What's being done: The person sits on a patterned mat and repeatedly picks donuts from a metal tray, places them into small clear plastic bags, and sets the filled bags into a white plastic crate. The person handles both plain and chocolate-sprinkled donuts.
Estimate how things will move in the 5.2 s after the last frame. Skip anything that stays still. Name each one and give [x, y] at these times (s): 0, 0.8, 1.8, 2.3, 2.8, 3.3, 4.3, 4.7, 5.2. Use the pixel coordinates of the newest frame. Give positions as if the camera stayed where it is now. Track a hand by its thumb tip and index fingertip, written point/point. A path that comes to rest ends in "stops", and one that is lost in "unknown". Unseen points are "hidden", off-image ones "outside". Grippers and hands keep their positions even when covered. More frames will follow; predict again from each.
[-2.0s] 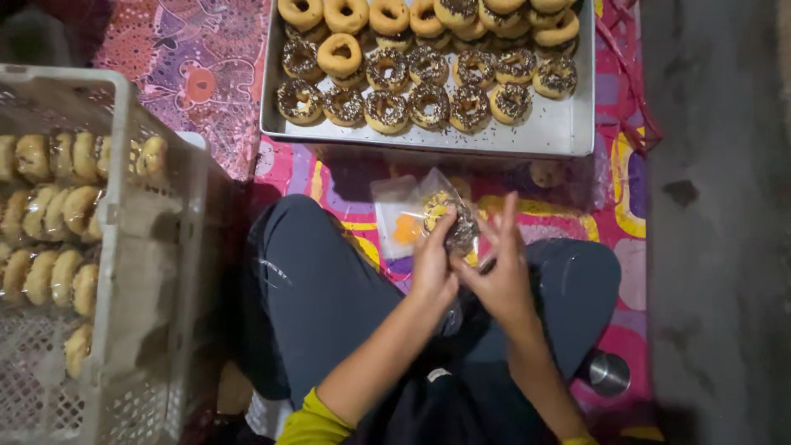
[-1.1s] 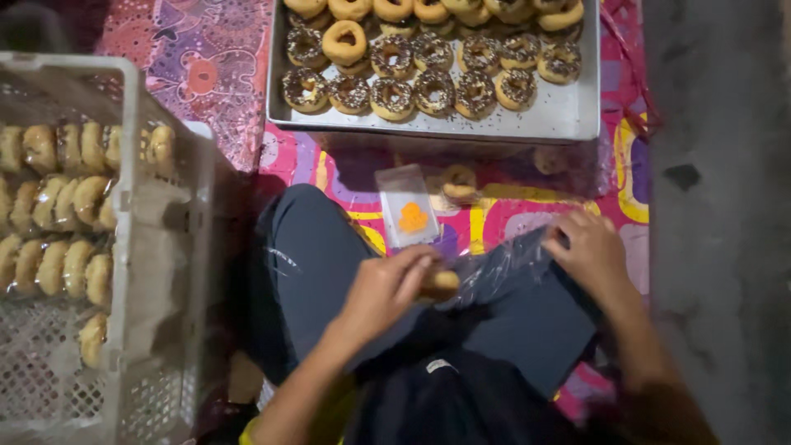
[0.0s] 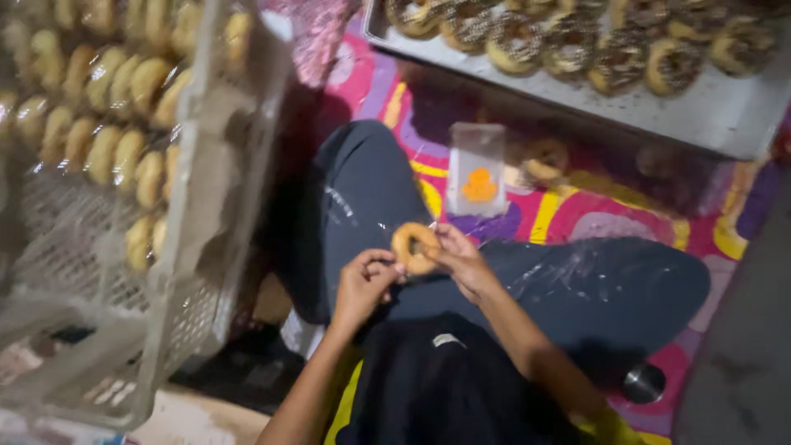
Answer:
chocolate-sprinkled donut: [415, 248] [475, 200] [130, 233] [46, 237] stops
clear plastic bag with yellow logo: [415, 245] [473, 199] [138, 228] [43, 238] stops
stack of bagged donuts: [545, 161] [452, 182] [165, 229] [76, 246] stops
chocolate-sprinkled donut: [617, 62] [617, 62] [617, 62] [617, 62] [617, 62] [617, 62] [516, 208] [522, 222] [532, 264]
clear plastic bag with yellow logo: hidden hidden hidden [456, 170] [461, 189] [468, 162] [487, 173] [508, 209] [546, 278]
left hand: [400, 267]/[395, 258] [479, 215]/[447, 157] [76, 183]/[14, 166] [75, 245]/[43, 239] [452, 209]/[444, 152] [460, 161]/[419, 122] [450, 144]/[484, 140] [507, 188]/[516, 185] [521, 252]/[526, 227]
right hand: [433, 250]/[435, 233] [506, 202]/[502, 167] [520, 222]/[509, 210] [550, 242]/[539, 232] [469, 179]/[472, 167] [455, 179]/[451, 174] [505, 239]/[603, 179] [520, 251]/[620, 195] [552, 241]/[554, 228]

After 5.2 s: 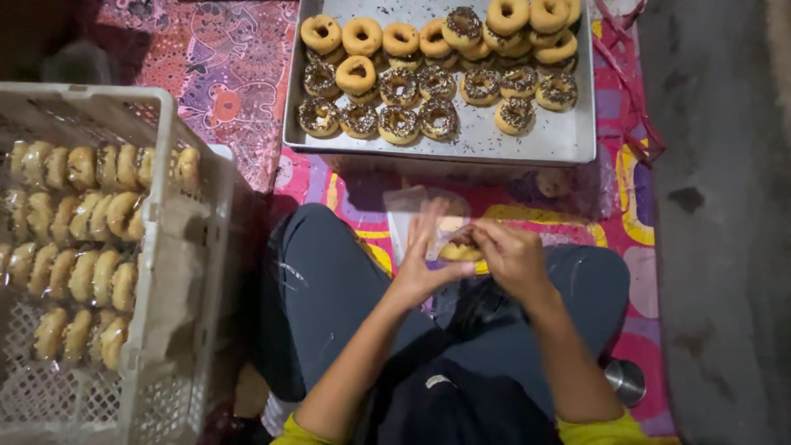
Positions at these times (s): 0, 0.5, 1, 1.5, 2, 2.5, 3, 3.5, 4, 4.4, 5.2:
chocolate-sprinkled donut: [461, 248] [434, 292] [416, 292] [335, 269] [468, 212] stops
clear plastic bag with yellow logo: [457, 244] [439, 287] [416, 290] [336, 264] [466, 213] stops
chocolate-sprinkled donut: [514, 115] [514, 115] [514, 115] [514, 115] [514, 115] [514, 115] [514, 115] [468, 206] [440, 209] [466, 261] [439, 299]
clear plastic bag with yellow logo: hidden [409, 211] [409, 211] [409, 211] [409, 211] [409, 218] [382, 175] [415, 188] [435, 199] [464, 249] [434, 296]
left hand: [454, 244]/[454, 225] [428, 273]/[439, 266] [397, 249]/[421, 235] [324, 288]/[319, 283] [410, 233]/[383, 202] [407, 239]/[387, 204] [360, 179]/[383, 177] [389, 181]/[415, 174] [443, 187]/[450, 186] [452, 237]/[462, 236] [424, 248]/[448, 241]
right hand: [475, 229]/[474, 219] [510, 247]/[523, 242] [418, 285]/[417, 268] [368, 269]/[369, 273] [469, 215]/[486, 217] [403, 224]/[411, 223] [495, 127]/[539, 86] [463, 228]/[517, 161] [479, 233]/[496, 195] [490, 233]/[488, 217] [437, 314]/[428, 294]

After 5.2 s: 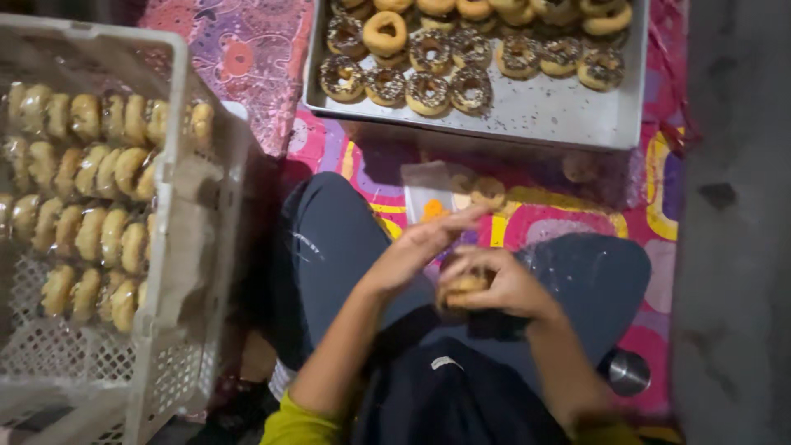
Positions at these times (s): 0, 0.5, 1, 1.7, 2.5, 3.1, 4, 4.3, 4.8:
chocolate-sprinkled donut: [463, 288] [340, 237] [474, 185] [493, 185] stops
clear plastic bag with yellow logo: [463, 288] [334, 232] [471, 183] [493, 185] stops
chocolate-sprinkled donut: [470, 90] [470, 90] [470, 90] [470, 90] [484, 92] [469, 199] [488, 273] [453, 302] [421, 275]
clear plastic bag with yellow logo: [429, 194] [429, 194] [429, 194] [424, 205] [390, 169] [441, 176] [488, 267] [455, 300] [421, 269]
left hand: [452, 235]/[479, 229] [330, 261]/[326, 261] [417, 233]/[407, 209] [418, 202]/[399, 169] [365, 150]/[392, 139] [450, 166]/[461, 158] [484, 254]/[491, 251] [468, 284]/[476, 289] [392, 235]/[405, 227]
right hand: [457, 302]/[448, 280] [379, 243]/[374, 242] [480, 191]/[490, 185] [417, 199]/[417, 197] [468, 124]/[518, 36] [470, 222]/[532, 142] [500, 261]/[501, 245] [538, 277]/[541, 220] [432, 232]/[423, 231]

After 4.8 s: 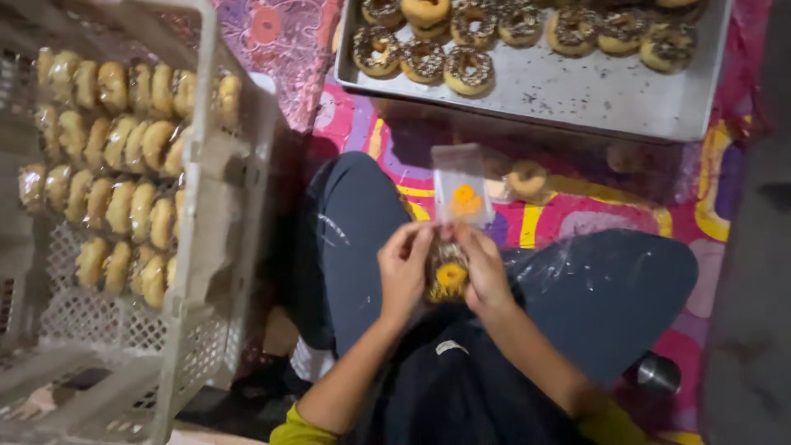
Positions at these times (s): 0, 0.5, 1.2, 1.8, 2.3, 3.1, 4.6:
chocolate-sprinkled donut: hidden hidden [523, 201] [101, 214] [79, 204] hidden hidden
clear plastic bag with yellow logo: hidden hidden [523, 201] [101, 214] [79, 204] hidden hidden
chocolate-sprinkled donut: [526, 178] [526, 178] [522, 195] [113, 225] [114, 219] hidden hidden
clear plastic bag with yellow logo: [526, 178] [526, 178] [522, 195] [113, 225] [114, 219] hidden hidden
chocolate-sprinkled donut: [446, 272] [378, 259] [517, 189] [133, 231] [140, 228] hidden hidden
clear plastic bag with yellow logo: [446, 266] [375, 255] [517, 188] [132, 232] [140, 228] hidden hidden
chocolate-sprinkled donut: [468, 70] [468, 70] [468, 70] [468, 70] [468, 70] [468, 70] [505, 104]
clear plastic bag with yellow logo: [462, 185] [462, 185] [462, 185] [462, 185] [462, 185] [462, 185] [422, 152]
left hand: [421, 230]/[434, 222] [358, 270]/[357, 270] [536, 190]/[510, 182] [136, 244]/[16, 202] [97, 203]/[12, 168] [437, 206]/[435, 183] [399, 134]/[428, 123]
right hand: [461, 229]/[452, 227] [402, 261]/[402, 264] [534, 194]/[534, 195] [547, 160]/[538, 161] [534, 160]/[525, 164] [510, 192]/[509, 180] [497, 139]/[570, 52]

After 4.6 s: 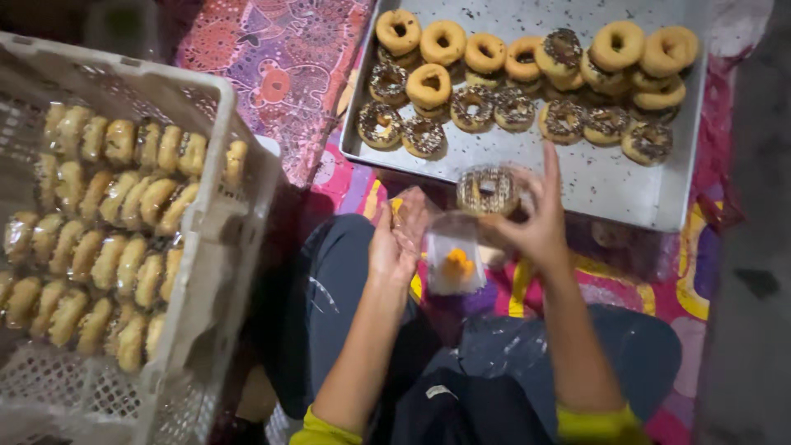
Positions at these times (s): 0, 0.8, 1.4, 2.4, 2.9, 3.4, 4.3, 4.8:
chocolate-sprinkled donut: [487, 192] [485, 275] [518, 388] [370, 283] [467, 253] [507, 239] stops
clear plastic bag with yellow logo: [405, 220] [484, 271] [516, 382] [367, 283] [465, 252] [507, 239] stops
chocolate-sprinkled donut: [423, 136] [423, 136] [423, 136] [423, 136] [423, 136] [423, 136] [429, 123] [462, 250]
clear plastic bag with yellow logo: hidden hidden [443, 251] [443, 251] [443, 251] [452, 256] [369, 207] [442, 233]
left hand: [383, 202]/[412, 192] [484, 259]/[490, 252] [503, 367]/[503, 358] [353, 310]/[352, 306] [423, 304]/[409, 272] [441, 277]/[429, 229] [346, 203]/[368, 187] [445, 224]/[460, 218]
right hand: [479, 222]/[547, 146] [541, 324]/[589, 299] [517, 372]/[521, 354] [408, 287]/[404, 280] [480, 257]/[480, 248] [430, 242]/[436, 236] [414, 147]/[439, 94] [454, 267]/[501, 217]

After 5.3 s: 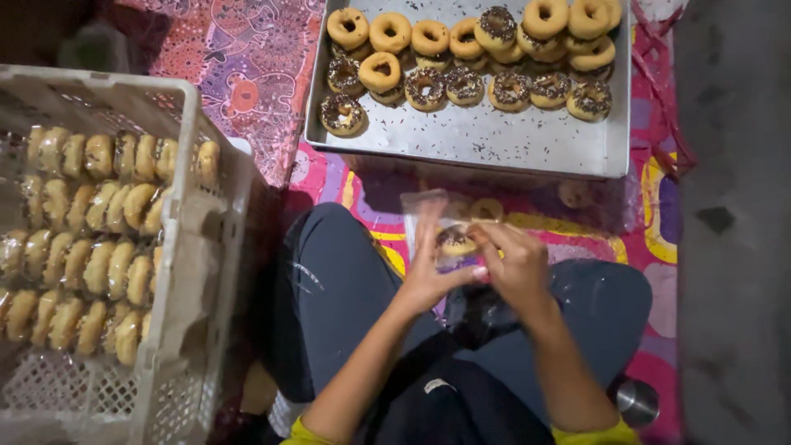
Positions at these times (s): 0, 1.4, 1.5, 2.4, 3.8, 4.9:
chocolate-sprinkled donut: [457, 244] [345, 253] [352, 266] [490, 202] stops
clear plastic bag with yellow logo: [455, 240] [345, 250] [348, 263] [490, 202] stops
chocolate-sprinkled donut: [342, 115] [342, 115] [342, 115] [342, 115] [401, 196] [470, 299]
clear plastic bag with yellow logo: [431, 220] [431, 220] [431, 220] [434, 233] [380, 190] [469, 292]
left hand: [444, 229]/[444, 215] [327, 282]/[330, 280] [329, 287]/[329, 287] [423, 246]/[412, 203] [338, 183]/[356, 165] [461, 277]/[467, 274]
right hand: [475, 233]/[472, 224] [386, 264]/[383, 262] [384, 268]/[379, 269] [410, 212]/[412, 204] [400, 215]/[434, 148] [479, 284]/[478, 268]

